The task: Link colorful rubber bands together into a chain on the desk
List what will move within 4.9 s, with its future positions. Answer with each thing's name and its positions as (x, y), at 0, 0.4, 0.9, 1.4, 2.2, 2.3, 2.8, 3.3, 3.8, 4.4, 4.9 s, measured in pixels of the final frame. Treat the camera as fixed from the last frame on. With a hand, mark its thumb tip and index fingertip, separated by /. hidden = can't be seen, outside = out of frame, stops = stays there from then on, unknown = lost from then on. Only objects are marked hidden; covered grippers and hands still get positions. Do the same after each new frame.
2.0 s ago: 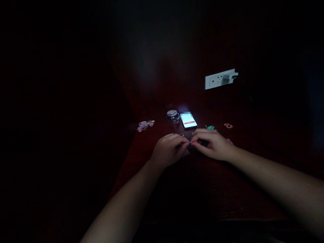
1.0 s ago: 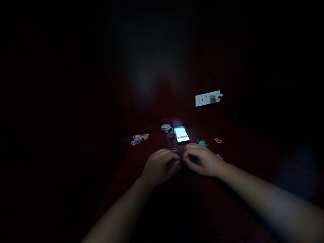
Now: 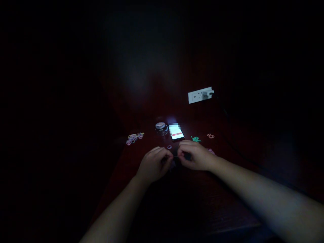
thin pale rubber band: (175, 157) (176, 157) (176, 158) (178, 154) (178, 156) (177, 156) (176, 158) (176, 156) (177, 154) (180, 152) (206, 145)
left hand: (172, 158)/(172, 160) (174, 160)/(174, 158) (171, 159)/(170, 160) (174, 161)/(176, 154) (172, 159)/(176, 158) (172, 159)/(175, 158) (173, 159)/(174, 158) (173, 159)/(173, 159) (172, 159)/(172, 159) (170, 157)/(170, 160) (163, 155)/(164, 155)
right hand: (182, 157)/(182, 159) (180, 157)/(181, 159) (182, 157)/(182, 159) (183, 156)/(182, 157) (182, 156)/(182, 157) (182, 155)/(182, 156) (180, 159)/(179, 158) (180, 156)/(181, 157) (181, 153)/(183, 155) (183, 149)/(185, 152) (210, 146)/(207, 148)

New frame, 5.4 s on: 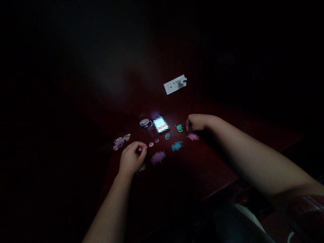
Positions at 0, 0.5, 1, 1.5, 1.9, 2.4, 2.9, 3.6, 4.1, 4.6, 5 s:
thick pink rubber band: hidden hidden hidden hidden (120, 146) (117, 151) (117, 159) (120, 159) (121, 158) (118, 158) (117, 159)
left hand: (145, 147)/(145, 149) (130, 153)/(125, 151) (131, 147)/(125, 146) (128, 147)/(119, 148) (122, 149)/(119, 147) (118, 152)/(115, 151) (117, 160)/(118, 158) (121, 158)/(121, 159) (121, 158)/(122, 158) (116, 157)/(119, 159) (118, 155)/(118, 157)
right hand: (190, 130)/(188, 133) (171, 138)/(169, 140) (168, 144)/(167, 149) (168, 141)/(165, 145) (169, 139)/(165, 141) stops

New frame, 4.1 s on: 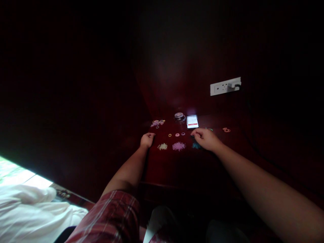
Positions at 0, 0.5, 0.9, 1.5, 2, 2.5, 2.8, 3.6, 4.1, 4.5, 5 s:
thick pink rubber band: (154, 135) (152, 134) (152, 134) (155, 132) (165, 133) (184, 137) (183, 137) stops
left hand: (154, 135)/(155, 135) (151, 133)/(153, 135) (153, 132)/(152, 133) (155, 131)/(155, 131) (165, 133)/(165, 133) (183, 136)/(185, 136) (181, 139)/(182, 138) (179, 140)/(181, 139) (180, 140)/(180, 137) (180, 141)/(181, 140) (181, 141)/(181, 140)
right hand: (195, 136)/(191, 136) (196, 135)/(191, 136) (194, 136)/(191, 137) (192, 138)/(189, 139) (184, 141)/(183, 140) (184, 139)/(186, 142) (182, 138)/(186, 144) (184, 140)/(182, 140) stops

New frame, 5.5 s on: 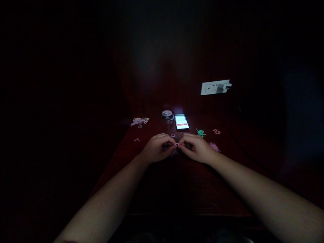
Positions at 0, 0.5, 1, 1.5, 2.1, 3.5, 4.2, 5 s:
thick pink rubber band: (177, 144) (178, 147) (179, 146) (179, 146) (177, 145) (165, 132) (167, 136) (164, 136)
left hand: (176, 147)/(176, 146) (177, 148)/(175, 147) (178, 150)/(178, 148) (177, 148)/(178, 147) (177, 148)/(177, 146) (164, 134)/(165, 134) (166, 137)/(168, 136) (164, 136)/(162, 133)
right hand: (180, 146)/(181, 148) (181, 149)/(181, 149) (181, 147)/(183, 147) (180, 147)/(183, 148) (179, 148)/(181, 149) (185, 137)/(187, 139) (184, 138)/(186, 140) (184, 138)/(185, 141)

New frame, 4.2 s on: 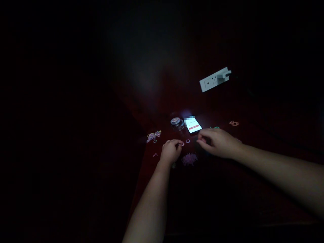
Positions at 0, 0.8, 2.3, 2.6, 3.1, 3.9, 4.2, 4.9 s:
thin purple rubber band: (155, 155) (155, 155) (155, 155) (155, 155) (158, 151) (162, 144) (164, 143) (158, 145)
thin pink rubber band: (157, 155) (157, 155) (157, 155) hidden hidden (162, 144) (164, 145) hidden
left hand: (182, 145)/(184, 143) (179, 144)/(177, 142) (183, 147)/(185, 144) (177, 142)/(179, 140) (158, 153)/(156, 150) (164, 142)/(162, 141) (166, 142)/(164, 141) (160, 143)/(157, 141)

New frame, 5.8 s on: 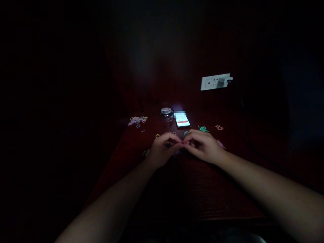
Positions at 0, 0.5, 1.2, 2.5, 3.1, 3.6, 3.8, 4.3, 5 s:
thin purple rubber band: (183, 144) (182, 143) (182, 143) (187, 138) (184, 139) (182, 142) stops
left hand: (183, 145)/(181, 144) (179, 143)/(181, 142) (179, 142)/(179, 142) (179, 152)/(181, 142) (183, 153)/(183, 135) (179, 145)/(179, 143) (179, 144)/(178, 144) stops
right hand: (184, 145)/(184, 145) (185, 144)/(184, 145) (187, 145)/(183, 142) (189, 138)/(189, 139) (186, 139)/(186, 141) (184, 142)/(184, 143) stops

